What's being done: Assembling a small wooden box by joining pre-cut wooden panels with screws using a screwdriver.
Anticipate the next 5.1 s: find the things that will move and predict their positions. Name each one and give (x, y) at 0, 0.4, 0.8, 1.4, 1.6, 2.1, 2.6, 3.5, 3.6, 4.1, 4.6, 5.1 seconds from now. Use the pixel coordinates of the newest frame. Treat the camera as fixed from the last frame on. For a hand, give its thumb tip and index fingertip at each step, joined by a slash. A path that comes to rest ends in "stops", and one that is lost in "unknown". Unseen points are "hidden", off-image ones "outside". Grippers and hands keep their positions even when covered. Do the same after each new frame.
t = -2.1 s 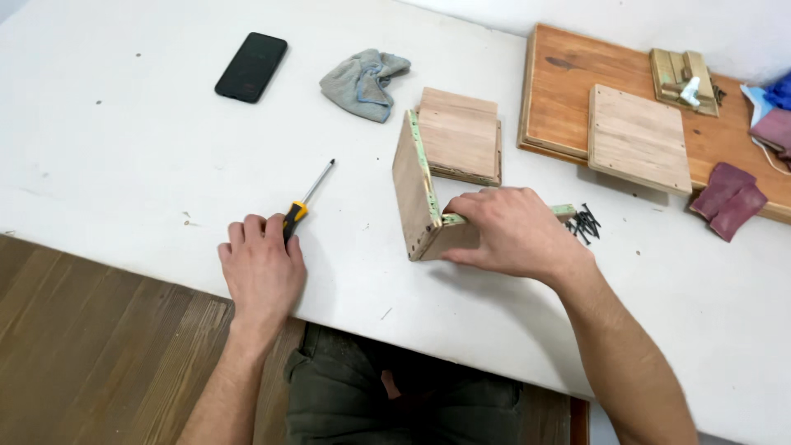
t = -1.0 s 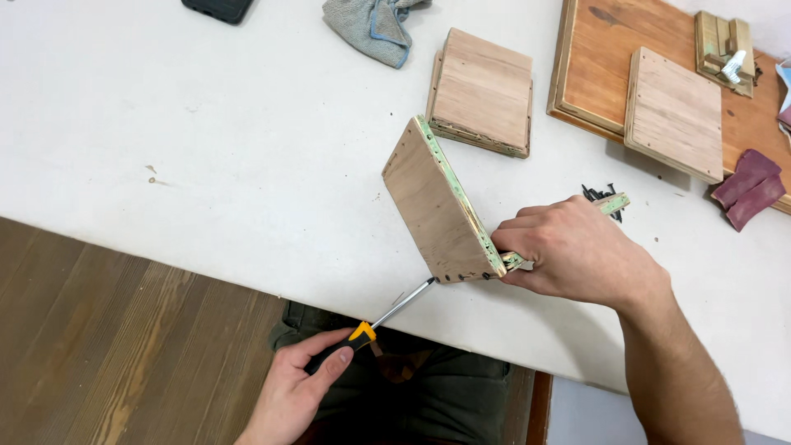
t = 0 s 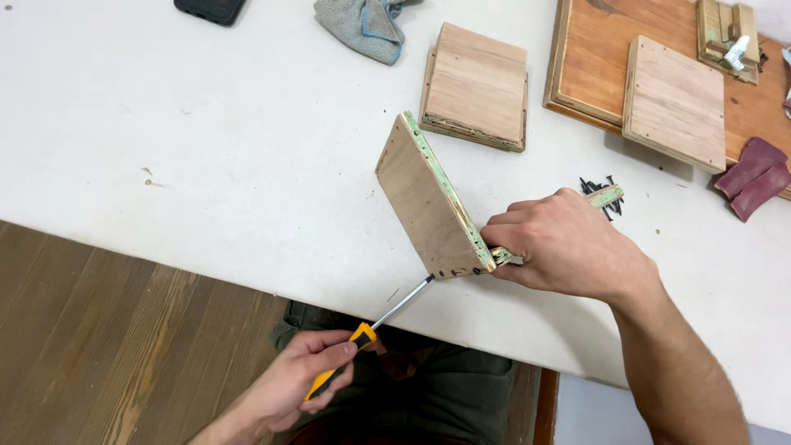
yellow and black screwdriver: (365, 334) (368, 338) (373, 349) (367, 352) (369, 368) (360, 362) (363, 364) (360, 358) (358, 347) (271, 197) (294, 173) (294, 173)
L-shaped assembly of two wooden panels: (475, 231) (477, 237) (473, 237) (476, 248) (468, 257) (467, 259) (469, 260) (467, 259) (466, 258) (472, 256) (475, 265) (484, 258)
left hand: (354, 345)/(374, 344) (356, 345)/(383, 328) (367, 347)/(394, 342) (353, 362)/(366, 361) (359, 367)/(392, 396) (356, 361)/(356, 386) (363, 357)/(370, 390) (368, 365)/(379, 363) (369, 366)/(367, 338) (277, 225)/(266, 188) (389, 197)/(347, 126) (476, 196)/(478, 159)
right hand: (493, 263)/(515, 251) (492, 268)/(512, 253) (492, 271)/(506, 254) (496, 283)/(509, 266) (491, 289)/(503, 273) (490, 288)/(501, 274) (491, 289)/(500, 276) (489, 289)/(493, 273) (489, 289)/(493, 273) (503, 287)/(501, 262) (584, 251)/(643, 183) (554, 307)/(583, 292)

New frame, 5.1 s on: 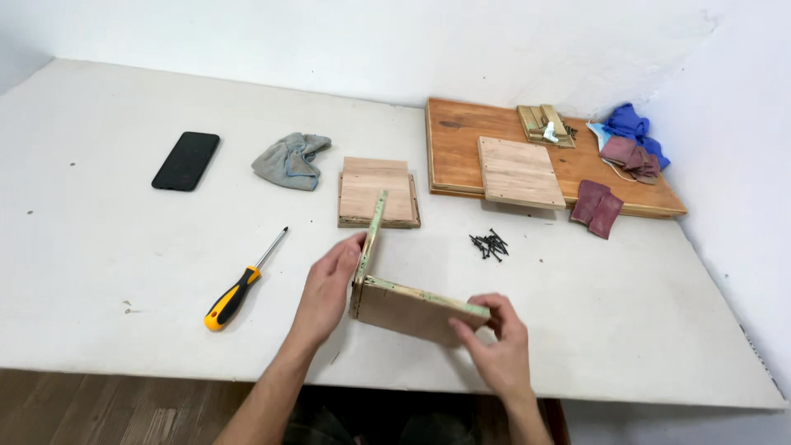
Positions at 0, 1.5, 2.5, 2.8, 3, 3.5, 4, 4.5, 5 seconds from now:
L-shaped assembly of two wooden panels: (386, 292) (399, 253) (425, 277) (426, 271) (402, 255) (365, 241) (362, 241) (359, 245) (349, 248)
left hand: (355, 246)/(362, 228) (404, 335)/(374, 288) (467, 371)/(431, 316) (455, 368)/(422, 312) (408, 356)/(383, 301) (347, 324)/(334, 277) (351, 325)/(333, 281) (344, 325)/(329, 288) (308, 303)/(300, 285)
right hand: (454, 319)/(470, 302) (452, 265)/(465, 227) (445, 247)/(449, 218) (457, 250)/(462, 233) (458, 255)/(460, 242) (475, 226)/(473, 204) (523, 203)/(520, 168) (484, 196)/(481, 159) (399, 184)/(394, 168)

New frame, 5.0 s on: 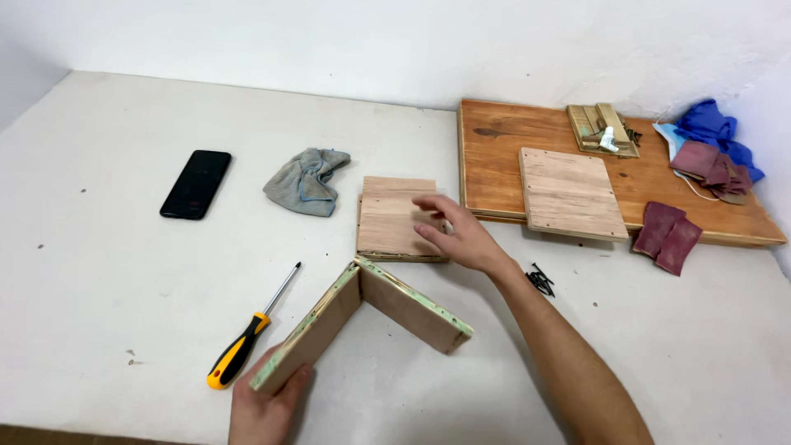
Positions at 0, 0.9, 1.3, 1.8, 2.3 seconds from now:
L-shaped assembly of two wooden panels: (360, 297) (473, 344) (477, 349) (488, 354) (488, 354)
left hand: (309, 366)/(303, 340) outside/(392, 390) (386, 400)/(390, 377) (366, 240)/(342, 226) (373, 225)/(352, 222)
right hand: (419, 227)/(414, 204) (488, 390)/(491, 361) (487, 389)/(489, 360) (541, 394)/(559, 360) (576, 378)/(589, 350)

